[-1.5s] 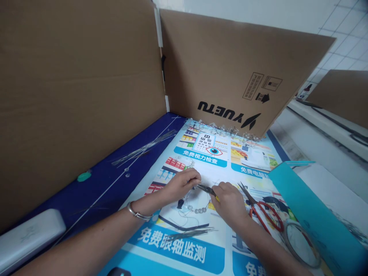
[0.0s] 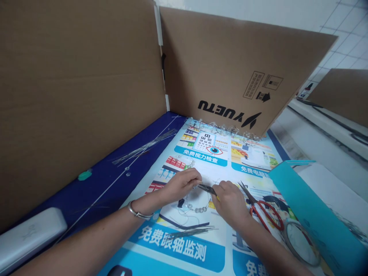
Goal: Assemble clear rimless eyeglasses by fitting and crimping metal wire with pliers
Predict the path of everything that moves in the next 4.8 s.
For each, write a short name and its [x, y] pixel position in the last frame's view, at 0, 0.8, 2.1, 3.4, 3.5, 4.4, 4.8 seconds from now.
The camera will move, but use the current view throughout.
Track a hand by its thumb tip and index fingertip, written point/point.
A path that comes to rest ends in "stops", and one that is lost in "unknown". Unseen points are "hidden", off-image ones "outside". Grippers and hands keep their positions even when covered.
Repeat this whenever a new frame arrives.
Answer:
yellow-handled pliers: [209, 190] [209, 190] [213, 187] [210, 193] [210, 193] [215, 188] [216, 186]
wire assembly with clear pieces: [195, 198] [196, 198] [198, 192] [194, 183] [195, 183] [196, 187] [197, 193]
left hand: [198, 180]/[199, 185] [197, 182]/[199, 186] [196, 174]/[196, 176] [191, 166]/[191, 170] [192, 166]/[191, 171] [192, 167]/[191, 171] [200, 177]/[198, 180]
right hand: [214, 193]/[215, 193] [215, 194]/[215, 194] [216, 191]/[214, 186] [208, 197]/[209, 192] [208, 197]/[210, 192] [213, 192]/[213, 188] [214, 191]/[215, 187]

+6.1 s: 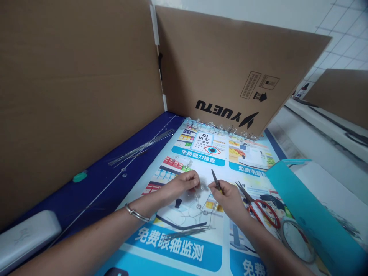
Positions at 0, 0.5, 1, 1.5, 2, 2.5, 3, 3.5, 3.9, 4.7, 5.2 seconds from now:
yellow-handled pliers: [217, 184] [216, 184] [214, 185] [211, 187] stops
wire assembly with clear pieces: [202, 195] [201, 194] [201, 199] [193, 191] [193, 193] stops
left hand: [200, 180]/[199, 185] [197, 175]/[196, 181] [199, 181]/[198, 186] [192, 168]/[193, 175] [195, 174]/[195, 180] [196, 177]/[196, 182] [195, 177]/[196, 180] [193, 178]/[197, 182] [194, 178]/[196, 182] [192, 180]/[196, 180] [193, 183]/[197, 182]

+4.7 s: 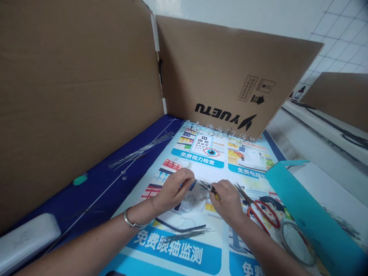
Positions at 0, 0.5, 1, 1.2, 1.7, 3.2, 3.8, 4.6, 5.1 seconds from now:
left hand: [191, 182]/[195, 181] [192, 184]/[195, 184] [192, 183]/[194, 184] [192, 183]/[194, 183] [192, 183]/[195, 183] [190, 173]/[192, 177] [193, 180]/[195, 183] [190, 181]/[193, 182] [192, 187]/[196, 185]

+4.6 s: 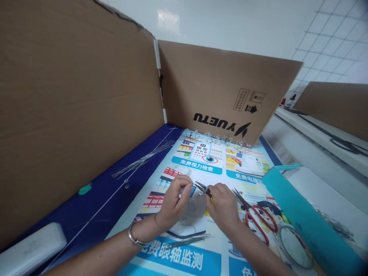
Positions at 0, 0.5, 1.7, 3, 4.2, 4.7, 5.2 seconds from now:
yellow-handled pliers: [206, 190] [205, 191] [207, 194] [214, 193] [208, 196] [206, 197] [202, 212]
wire assembly with clear pieces: [193, 199] [194, 199] [196, 202] [196, 196] [193, 196] [188, 177] [184, 175]
left hand: [189, 187]/[191, 188] [190, 193]/[194, 191] [192, 202]/[198, 201] [190, 181]/[192, 186] [189, 179]/[189, 185] [185, 173]/[185, 178] [180, 169]/[181, 174]
right hand: [209, 194]/[208, 191] [209, 194]/[208, 191] [212, 197]/[211, 192] [217, 196]/[213, 190] [211, 201]/[207, 194] [209, 200]/[206, 195] [209, 213]/[209, 214]

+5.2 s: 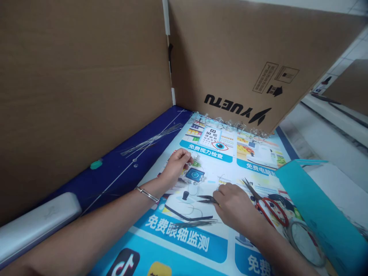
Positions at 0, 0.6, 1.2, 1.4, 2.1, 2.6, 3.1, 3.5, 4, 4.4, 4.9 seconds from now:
yellow-handled pliers: [211, 199] [209, 208] [212, 203] [219, 193] [223, 185] [229, 177] [222, 181] [216, 185] [219, 182] [215, 184] [213, 185]
wire assembly with clear pieces: [194, 160] [192, 160] [194, 163] [197, 165] [209, 180] [208, 178] [212, 184] [210, 189] [206, 177] [200, 174] [202, 178]
left hand: [191, 154]/[191, 159] [189, 154]/[189, 158] [192, 156]/[192, 160] [196, 159]/[195, 163] [209, 176]/[210, 180] [207, 173]/[206, 179] [209, 183]/[208, 186] [213, 185]/[211, 191] [206, 166]/[205, 172] [202, 164]/[202, 167] [204, 170]/[203, 171]
right hand: [218, 201]/[218, 202] [219, 209]/[218, 211] [225, 203]/[221, 206] [232, 194]/[229, 197] [235, 186]/[232, 186] [226, 182]/[226, 180] [219, 186]/[220, 189] [215, 191]/[216, 194] [217, 187]/[214, 185] [219, 188]/[218, 180] [219, 189]/[217, 181]

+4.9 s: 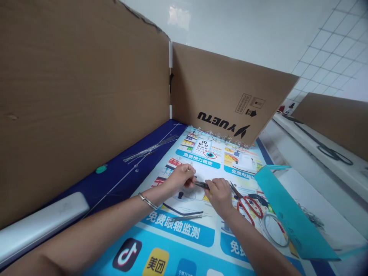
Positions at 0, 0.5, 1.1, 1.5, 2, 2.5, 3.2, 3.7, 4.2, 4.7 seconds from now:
left hand: [196, 171]/[195, 173] [196, 170]/[195, 175] [196, 171]/[195, 174] [195, 169]/[194, 173] [196, 169]/[196, 172] [196, 172]/[196, 176] [196, 168]/[196, 175] [196, 168]/[195, 175] [198, 171]/[198, 177] [198, 175]/[197, 181]
right hand: [208, 188]/[207, 181] [209, 187]/[207, 182] [209, 187]/[207, 182] [208, 187]/[207, 182] [207, 188]/[206, 185] [205, 192]/[206, 197] [208, 187]/[208, 184] stops

